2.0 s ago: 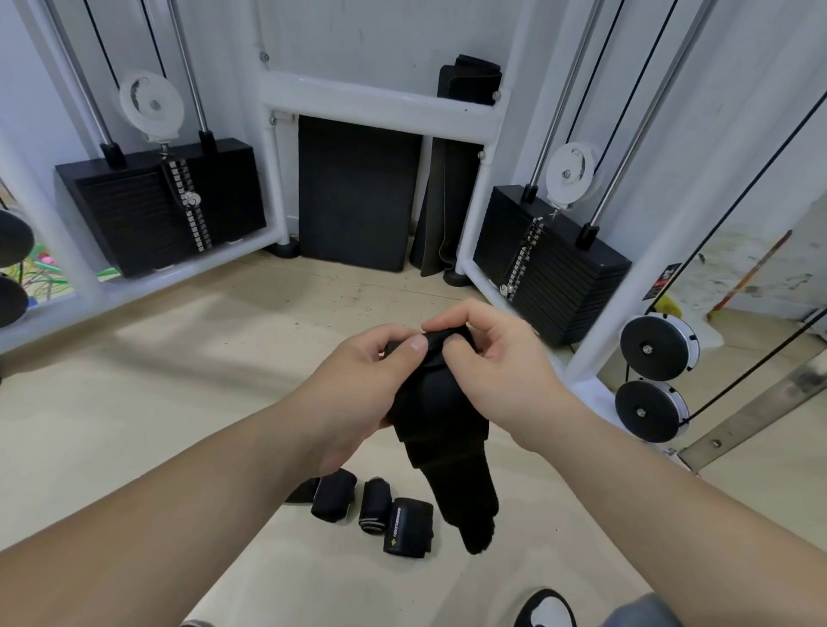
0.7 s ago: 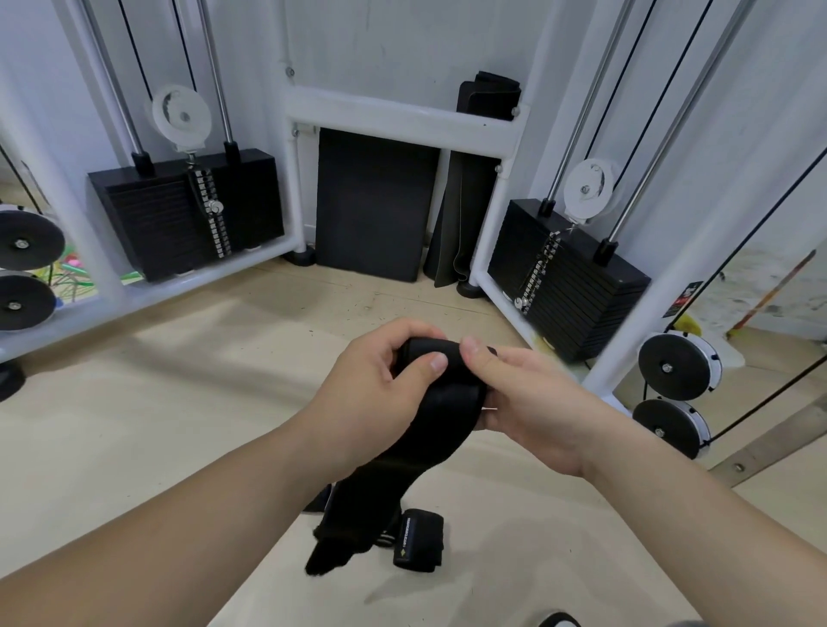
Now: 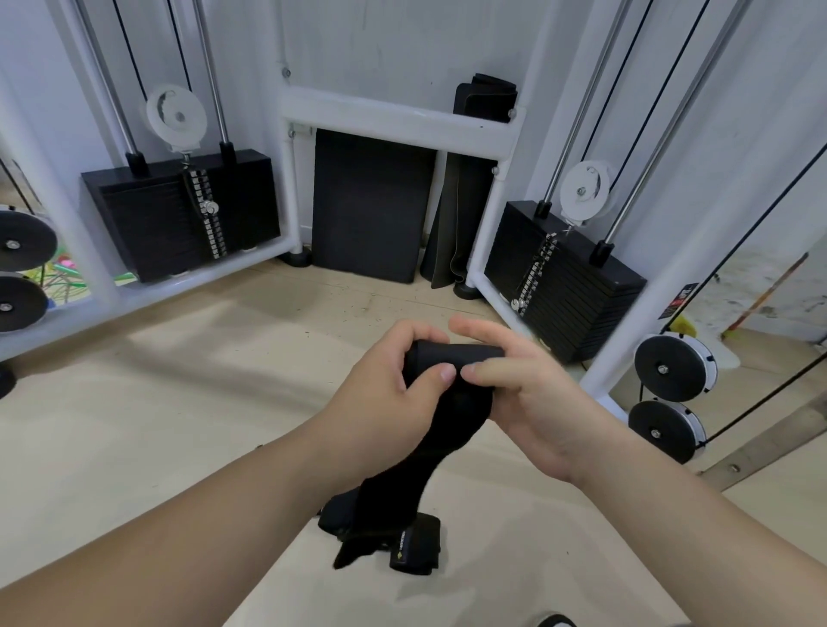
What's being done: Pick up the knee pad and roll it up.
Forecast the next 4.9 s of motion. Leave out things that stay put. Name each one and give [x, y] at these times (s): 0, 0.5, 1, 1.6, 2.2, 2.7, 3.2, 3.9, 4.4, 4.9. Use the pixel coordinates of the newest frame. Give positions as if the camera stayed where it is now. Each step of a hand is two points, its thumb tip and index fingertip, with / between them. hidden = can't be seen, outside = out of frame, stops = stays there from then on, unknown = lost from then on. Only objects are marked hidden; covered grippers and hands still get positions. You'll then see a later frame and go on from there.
black knee pad with yellow lettering: [439, 414] [458, 428] [443, 418] [428, 431] [442, 427] [451, 419] [450, 402] [444, 383] [445, 368] [450, 349]
left hand: [447, 362]/[453, 345] [448, 364]/[462, 340] [443, 383]/[433, 338] [432, 345]/[434, 332] [434, 340]/[437, 350] [454, 359]/[455, 340] [447, 377]/[455, 337] [438, 355]/[443, 353] [434, 356]/[429, 366] [435, 375]/[435, 403]
right hand: [457, 375]/[447, 326] [451, 340]/[437, 332] [456, 348]/[434, 356] [453, 331]/[415, 349] [441, 389]/[431, 344] [463, 319]/[424, 349] [463, 315]/[420, 358] [461, 394]/[452, 344] [463, 329]/[437, 343] [461, 344]/[457, 342]

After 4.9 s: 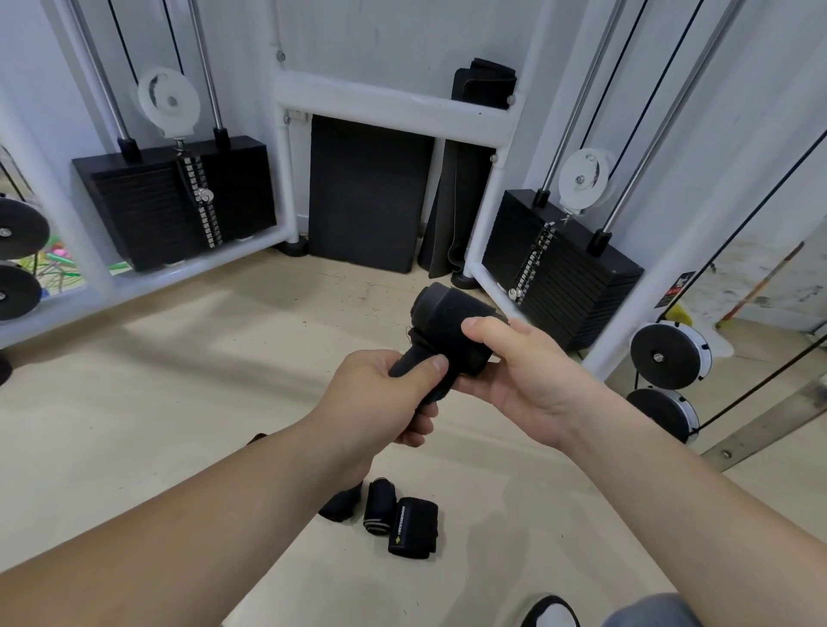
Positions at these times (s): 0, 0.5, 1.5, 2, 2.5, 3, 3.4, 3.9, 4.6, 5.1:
black knee pad with yellow lettering: [448, 335] [447, 349] [445, 360] [450, 372] [468, 399] [462, 459] [455, 488] [446, 497] [434, 496] [461, 515]
left hand: [434, 361]/[434, 388] [413, 369]/[424, 392] [432, 357]/[416, 382] [413, 369]/[425, 388] [438, 445]/[426, 432] [427, 487]/[428, 474] [429, 496]/[428, 494] [446, 504]/[445, 502] [440, 494]/[428, 489] [464, 522]/[449, 522]
right hand: [459, 330]/[456, 329] [451, 368]/[457, 345] [436, 373]/[422, 358] [428, 389]/[425, 369] [450, 410]/[460, 381] [447, 456]/[447, 449] [447, 485]/[448, 492] [450, 505]/[440, 495] [441, 501]/[416, 504] [460, 515]/[462, 525]

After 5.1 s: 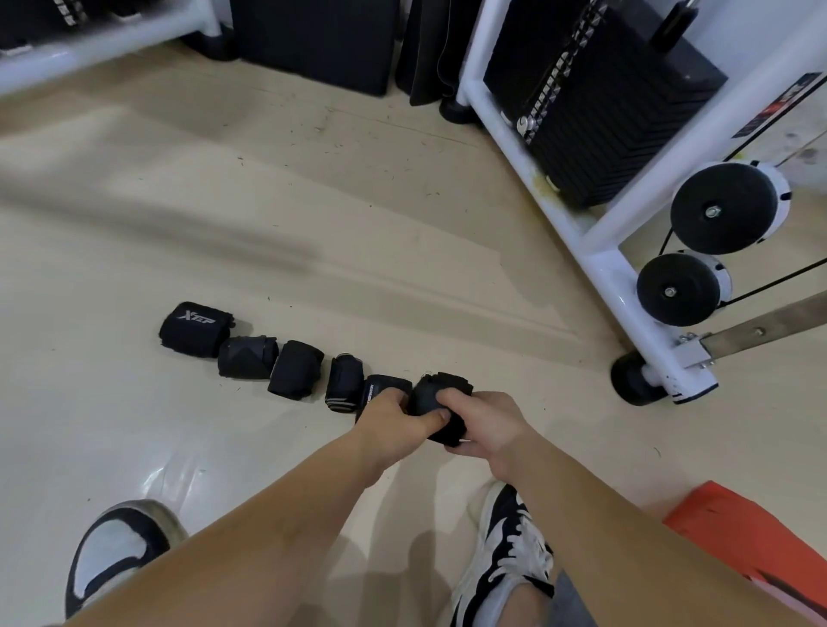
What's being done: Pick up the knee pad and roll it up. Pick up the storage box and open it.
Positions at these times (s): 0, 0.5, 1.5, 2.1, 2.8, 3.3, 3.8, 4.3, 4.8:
left hand: [443, 409]/[424, 408] [388, 427]/[381, 424] [371, 432]/[366, 426] [374, 412]/[373, 415] [264, 390]/[271, 342] [114, 53]/[149, 65] unknown
right hand: [439, 401]/[440, 411] [429, 394]/[460, 392] [422, 405]/[454, 412] [434, 390]/[445, 406] [297, 281]/[299, 303] [208, 40]/[210, 79] unknown

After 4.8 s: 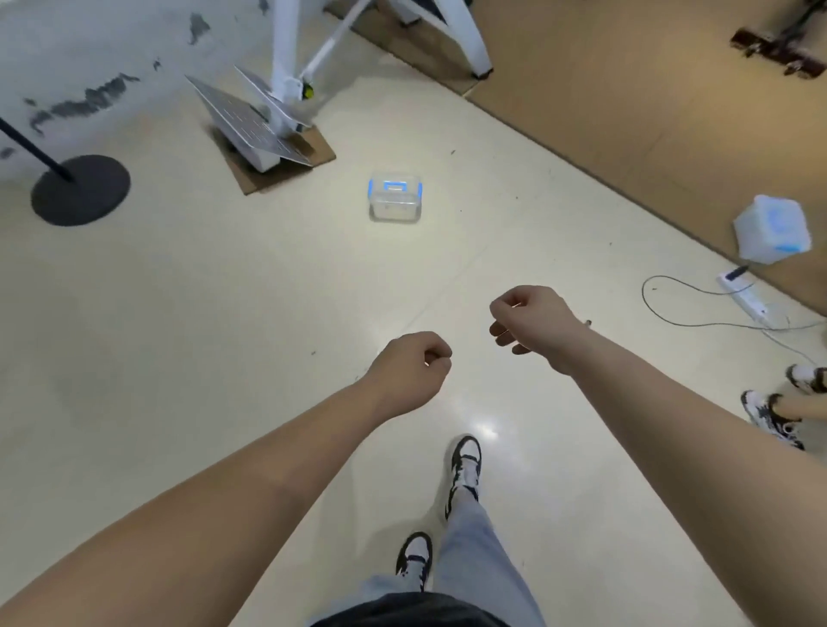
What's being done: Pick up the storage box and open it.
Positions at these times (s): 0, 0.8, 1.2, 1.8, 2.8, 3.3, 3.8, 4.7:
clear storage box with blue latches: [394, 200] [394, 200] [394, 200] [394, 200] [431, 110] [464, 242] outside outside
clear lid with blue handle: [394, 190] [394, 190] [394, 190] [394, 190] [432, 92] [467, 224] outside outside
left hand: [443, 357]/[450, 356] [366, 107]/[368, 110] [364, 106]/[365, 109] [373, 190]/[368, 192] [384, 71]/[392, 71] [444, 177]/[438, 185] [511, 571]/[499, 554] outside
right hand: [502, 310]/[495, 317] [413, 83]/[411, 93] [400, 84]/[400, 93] [418, 185]/[419, 187] [454, 95]/[462, 108] [497, 234]/[496, 249] outside outside

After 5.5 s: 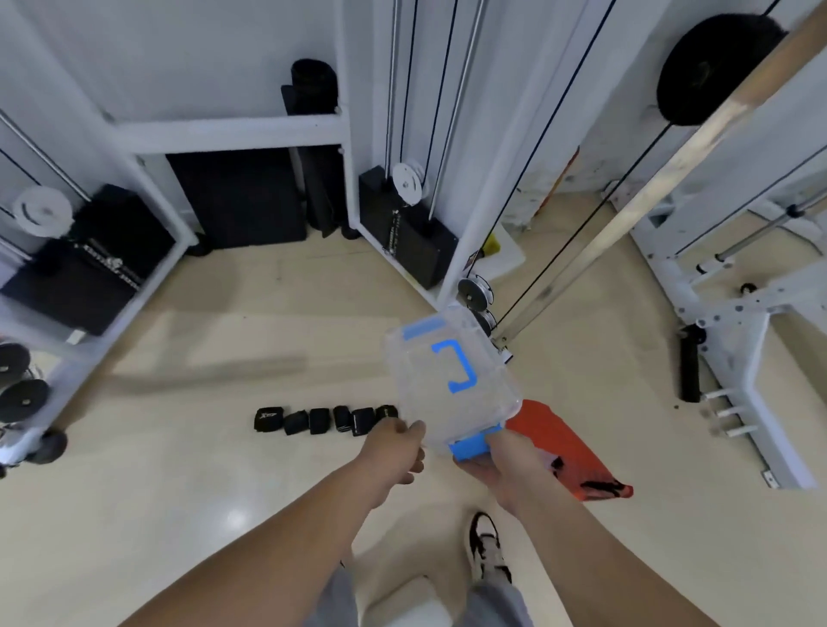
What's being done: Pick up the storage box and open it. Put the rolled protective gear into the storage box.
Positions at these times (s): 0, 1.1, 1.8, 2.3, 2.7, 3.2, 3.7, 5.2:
black knee pad with yellow lettering: [386, 414] [386, 414] [386, 414] [386, 414] [386, 414] [386, 414] [380, 419] [429, 397]
clear storage box with blue latches: [450, 385] [429, 413] [417, 421] stops
clear lid with blue handle: [451, 372] [430, 407] [419, 416] [454, 387] [462, 404] [455, 412] stops
black rolled wrap with logo label: [363, 421] [363, 421] [363, 421] [363, 421] [363, 421] [363, 421] [366, 421] [421, 410]
left hand: [419, 422]/[418, 439] [409, 430]/[410, 430] [397, 434]/[393, 434] [429, 426]/[427, 420] [398, 429]/[401, 432] [393, 441]/[394, 433] [354, 425]/[355, 413] [421, 417]/[416, 404]
right hand: [483, 450]/[476, 429] [450, 411]/[449, 415] [436, 423]/[440, 424] [458, 404]/[464, 404] [457, 419]/[463, 414] [418, 412]/[417, 407] [388, 421]/[388, 405] [428, 405]/[428, 392]

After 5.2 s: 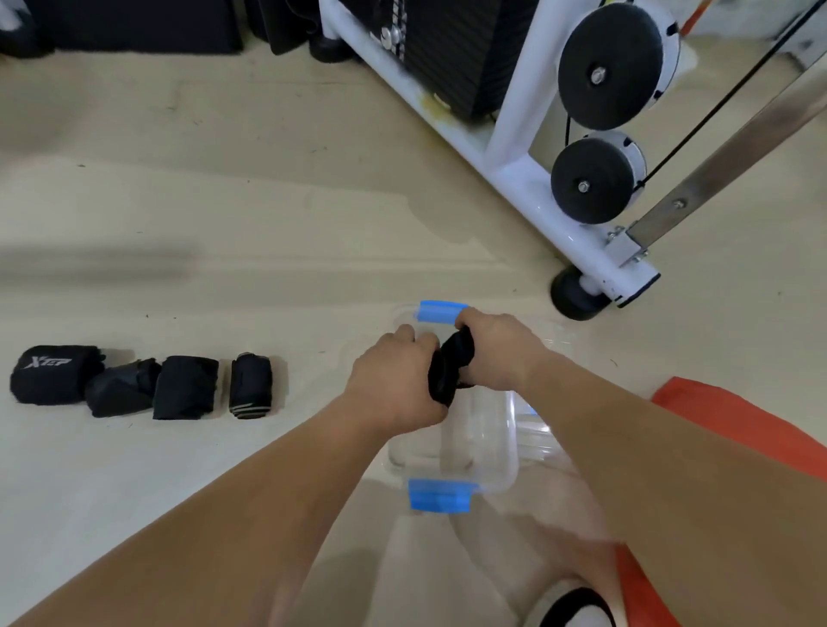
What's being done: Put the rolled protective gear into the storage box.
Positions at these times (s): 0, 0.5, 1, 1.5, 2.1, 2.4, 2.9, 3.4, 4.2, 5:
black knee pad with yellow lettering: [461, 349] [455, 344] [450, 349] [421, 362] [419, 369] [429, 368] stops
black rolled wrap with logo label: [442, 376] [445, 347] [411, 364] [384, 372] [387, 362] stops
black rolled wrap with grey stripes: [251, 385] [251, 385] [251, 385] [251, 385] [251, 385] [251, 385] [244, 383] [217, 350] [426, 408] [426, 407]
plain black rolled wrap: [186, 387] [186, 387] [186, 387] [186, 387] [186, 387] [186, 387] [190, 378] [206, 404] [397, 417] [382, 408]
left hand: [442, 395]/[428, 360] [412, 363]/[429, 331] [443, 440]/[423, 405] [389, 458]/[385, 417] [397, 426]/[394, 423] [282, 402]/[305, 397] [184, 382]/[153, 356] [218, 419]/[185, 409] [400, 438]/[385, 412] [347, 437]/[360, 392]
right hand: [460, 367]/[462, 334] [463, 356]/[463, 335] [459, 371]/[466, 300] [429, 382]/[424, 321] [423, 392]/[417, 302] [334, 379]/[320, 344] [224, 380]/[241, 346] [192, 371]/[210, 338] [429, 426]/[415, 386] [391, 465]/[406, 468]

